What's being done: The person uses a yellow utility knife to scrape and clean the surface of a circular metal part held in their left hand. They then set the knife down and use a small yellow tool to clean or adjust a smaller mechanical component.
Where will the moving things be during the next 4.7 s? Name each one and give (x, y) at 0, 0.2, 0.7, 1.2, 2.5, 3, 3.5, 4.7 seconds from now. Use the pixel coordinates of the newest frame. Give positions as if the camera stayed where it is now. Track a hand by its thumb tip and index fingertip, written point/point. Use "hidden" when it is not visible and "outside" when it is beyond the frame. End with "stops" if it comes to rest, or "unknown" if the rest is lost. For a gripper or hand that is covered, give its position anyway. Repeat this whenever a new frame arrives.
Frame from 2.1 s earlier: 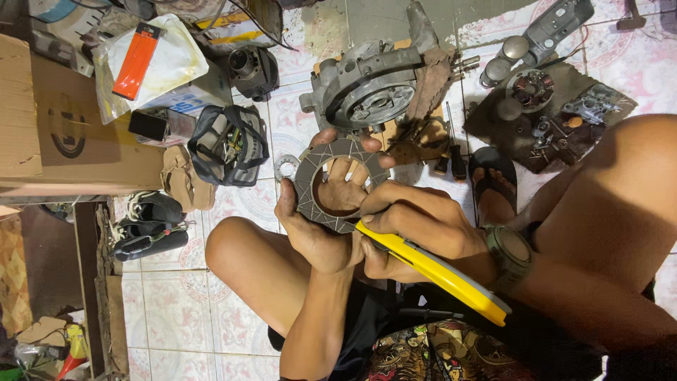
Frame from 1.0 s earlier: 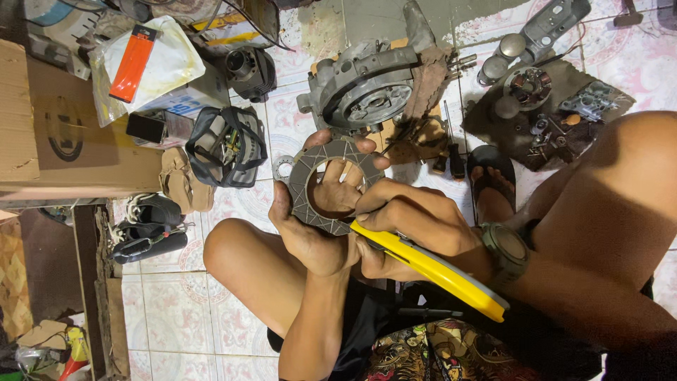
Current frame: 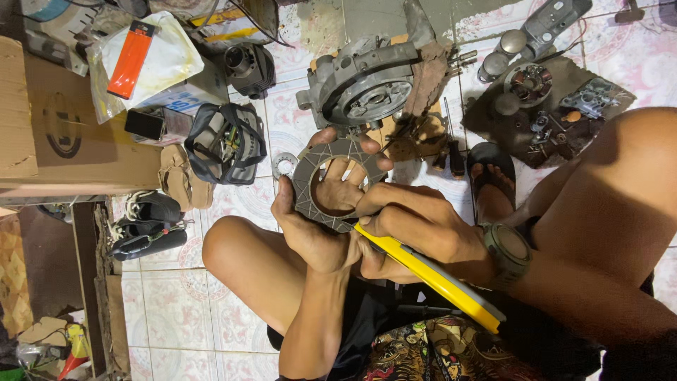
yellow utility knife: (431, 274) (429, 274) (432, 271) (435, 272) (432, 267) (434, 266) (434, 261) (444, 269)
right hand: (362, 244)/(382, 239) (361, 246)/(379, 239) (360, 251)/(373, 235) (364, 254)/(374, 238) (360, 247)/(373, 232) (361, 248)/(378, 232) (360, 245)/(374, 228) (367, 260)/(376, 240)

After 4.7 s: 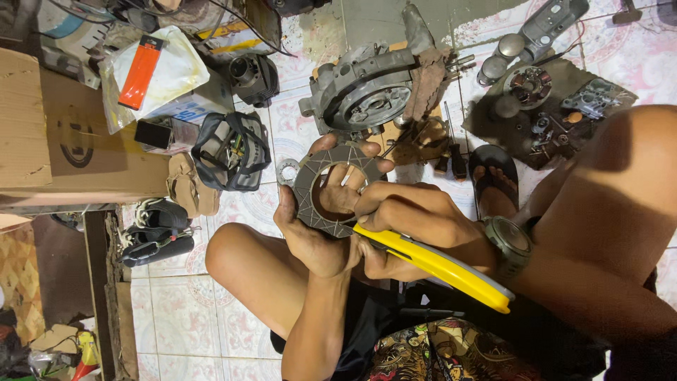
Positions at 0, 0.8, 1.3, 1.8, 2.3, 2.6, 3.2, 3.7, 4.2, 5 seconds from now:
grooved ring-shaped clutch plate: (340, 189) (340, 192) (333, 191) (334, 189) (338, 188) (340, 187) (313, 212) (350, 223) (336, 242) outside
yellow utility knife: (436, 264) (433, 268) (416, 312) (416, 299) (429, 296) (480, 284) (576, 163) (616, 248) (555, 264) outside
left hand: (285, 196)/(335, 147) (284, 196)/(332, 150) (279, 199)/(321, 146) (279, 198)/(317, 145) (283, 190)/(324, 142) (287, 183)/(332, 133) (244, 200)/(308, 139) (304, 217)/(340, 155) (289, 232)/(322, 160) (288, 328)/(337, 232)
right hand: (362, 256)/(371, 236) (365, 252)/(373, 238) (368, 269)/(348, 239) (368, 257)/(344, 226) (379, 257)/(355, 239) (417, 249)/(398, 256) (461, 135)/(448, 112) (513, 193)/(513, 197) (511, 219)/(492, 199) (509, 349)/(537, 333)

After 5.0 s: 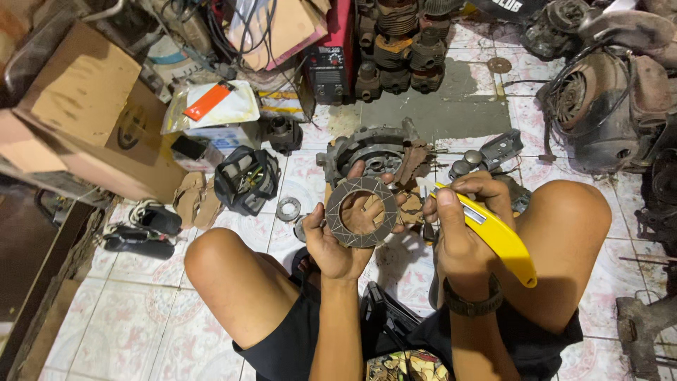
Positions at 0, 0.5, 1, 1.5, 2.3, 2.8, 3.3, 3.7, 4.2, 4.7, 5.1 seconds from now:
grooved ring-shaped clutch plate: (362, 212) (344, 209) (325, 201) (364, 214) (363, 248) (367, 236) (365, 241) stops
yellow utility knife: (487, 228) (495, 224) (476, 206) (443, 199) (395, 241) (400, 244) (405, 246) stops
left hand: (320, 213)/(363, 168) (299, 209)/(335, 172) (290, 194)/(317, 168) (344, 197)/(357, 200) (357, 238)/(353, 244) (357, 224)/(354, 228) (356, 181)/(381, 180) (381, 188)/(407, 198) (424, 196)/(428, 207) (427, 187)/(437, 190) (435, 190)/(440, 194)
right hand: (454, 196)/(467, 197) (463, 194)/(474, 191) (446, 176)/(457, 176) (408, 187)/(429, 194) (392, 252)/(401, 241) (391, 220)/(392, 219) (408, 190)/(409, 181) (404, 199)/(400, 204) (424, 198)/(418, 210) (492, 199)/(497, 198) (518, 216)/(530, 195)

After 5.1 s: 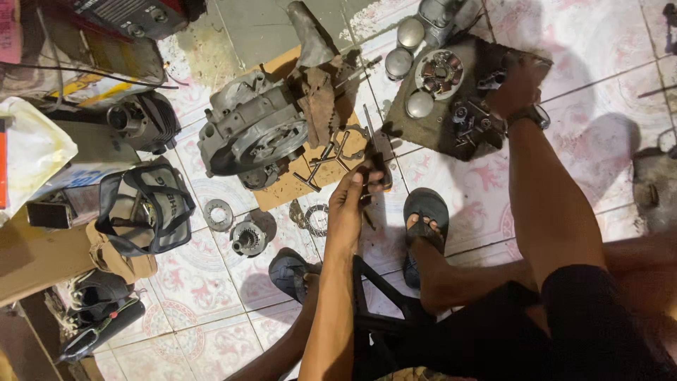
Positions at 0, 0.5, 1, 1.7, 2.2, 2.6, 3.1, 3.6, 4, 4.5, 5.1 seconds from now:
grey metal carburetor body: (492, 83) (491, 81) (503, 81) (376, 178) (353, 217) (370, 195) (411, 155) (427, 139) (423, 140) hidden hidden
small grey metal carburetor cover: (461, 112) (461, 112) (461, 112) (461, 112) (461, 112) (461, 112) (464, 110) (459, 108) (457, 105) (451, 100) (409, 167)
left hand: (359, 180)/(370, 169) (344, 184)/(358, 182) (355, 178)/(366, 174) (348, 184)/(371, 169) (327, 219)/(334, 190) (358, 200)/(356, 193) (415, 154)/(396, 159) (429, 137)/(420, 141) (420, 141)/(415, 150) (434, 120)/(441, 102) (409, 183)/(399, 178)
right hand: (494, 102)/(507, 60) (494, 96)/(504, 70) (500, 86)/(525, 68) (392, 195)/(391, 165) (357, 245)/(358, 219) (443, 99)/(451, 106) (457, 114)/(469, 112) (446, 113)/(466, 122) (460, 112)/(470, 98) (458, 127)/(455, 96) (483, 151)/(479, 131)

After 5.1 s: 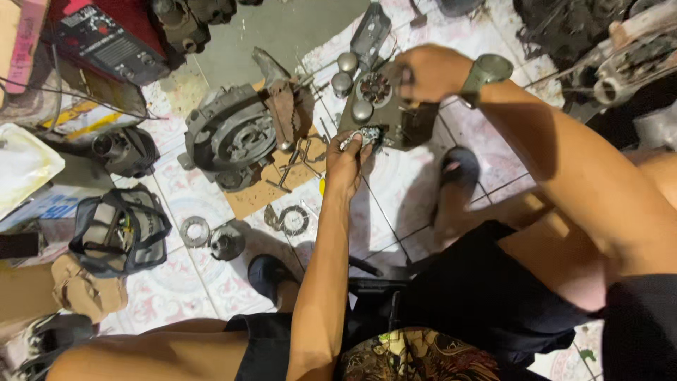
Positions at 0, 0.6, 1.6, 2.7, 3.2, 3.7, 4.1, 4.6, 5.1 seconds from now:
small grey metal carburetor cover: (360, 138) (378, 139) (395, 151) (393, 154) (391, 150) (383, 149) (387, 157) (389, 159) (385, 137)
small round yellow float: (416, 101) (416, 101) (416, 101) (416, 101) (414, 101) (414, 103) (415, 124) (406, 126) (390, 131)
left hand: (359, 140)/(352, 140) (375, 143)/(371, 141) (402, 158)/(392, 150) (401, 161)/(392, 154) (397, 157)/(387, 151) (388, 155)/(380, 149) (391, 162)/(385, 156) (386, 160)/(388, 157) (399, 131)/(380, 132)
right hand: (401, 95)/(397, 86) (445, 77)/(444, 81) (422, 125)/(420, 119) (419, 130)/(416, 120) (419, 107)/(418, 97) (416, 100)/(417, 94) (413, 118)/(415, 120) (405, 120)/(405, 122) (389, 126)/(390, 129)

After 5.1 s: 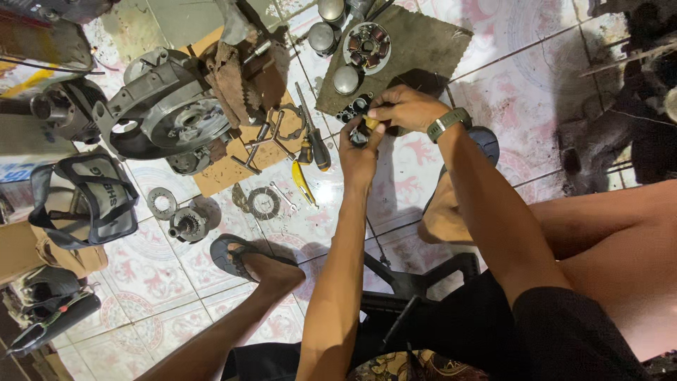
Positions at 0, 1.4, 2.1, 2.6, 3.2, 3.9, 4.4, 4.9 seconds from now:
small grey metal carburetor cover: (360, 135) (342, 149) (280, 186) (235, 254) (255, 244) (245, 252) (231, 251) (239, 241)
small round yellow float: (372, 122) (351, 138) (293, 154) (264, 204) (286, 194) (273, 200) (257, 200) (253, 204)
thin metal pin: hidden hidden (321, 70) (235, 244) (245, 228) (251, 227) (250, 228) hidden
left hand: (379, 130)/(358, 123) (360, 142)/(353, 135) (307, 170)/(282, 144) (266, 245)/(248, 206) (280, 236)/(274, 193) (274, 236)/(247, 201) (258, 237)/(233, 207) (263, 221)/(233, 217)
right hand: (368, 119)/(372, 118) (383, 118)/(387, 113) (322, 72)/(326, 70) (244, 244)/(251, 234) (257, 226)/(267, 219) (268, 230)/(269, 224) (261, 228)/(254, 204) (240, 261)/(254, 229)

